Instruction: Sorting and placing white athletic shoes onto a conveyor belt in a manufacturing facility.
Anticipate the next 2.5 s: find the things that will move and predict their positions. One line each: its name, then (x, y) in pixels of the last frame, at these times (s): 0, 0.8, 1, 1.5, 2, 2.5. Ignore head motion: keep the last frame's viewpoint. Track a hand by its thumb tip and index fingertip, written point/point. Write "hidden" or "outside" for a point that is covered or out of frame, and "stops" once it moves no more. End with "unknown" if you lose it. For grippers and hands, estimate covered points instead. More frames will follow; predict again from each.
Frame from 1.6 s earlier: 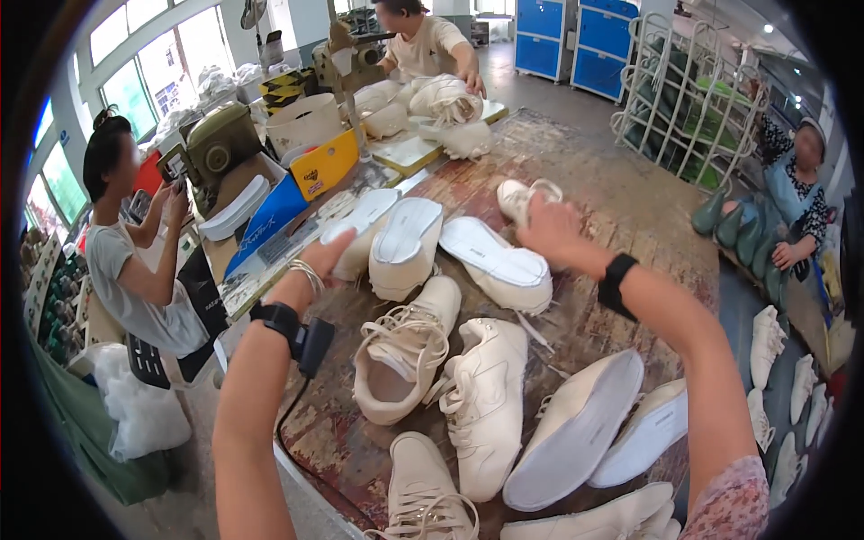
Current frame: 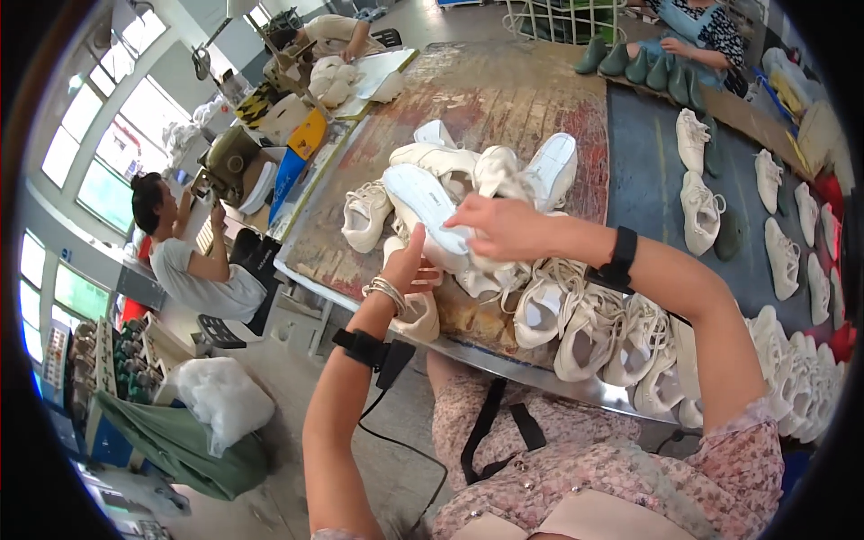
white lace-up sneaker: hidden (608, 237) (608, 237) (632, 228) (543, 200) (529, 236)
white sneaker with pale blue sole: (409, 227) (401, 257) stops
white lace-up sneaker: (412, 297) (423, 289) (425, 294) stops
left hand: (423, 231)/(433, 259) (432, 306)/(404, 290) (429, 315)/(412, 297) (395, 303)/(407, 301) (402, 304)/(417, 305) (462, 322)/(453, 312)
right hand: (479, 236)/(463, 220) (559, 309)/(542, 274) (567, 279)/(556, 247) (616, 234)/(624, 207) (561, 211)/(561, 194) (578, 259)/(563, 228)

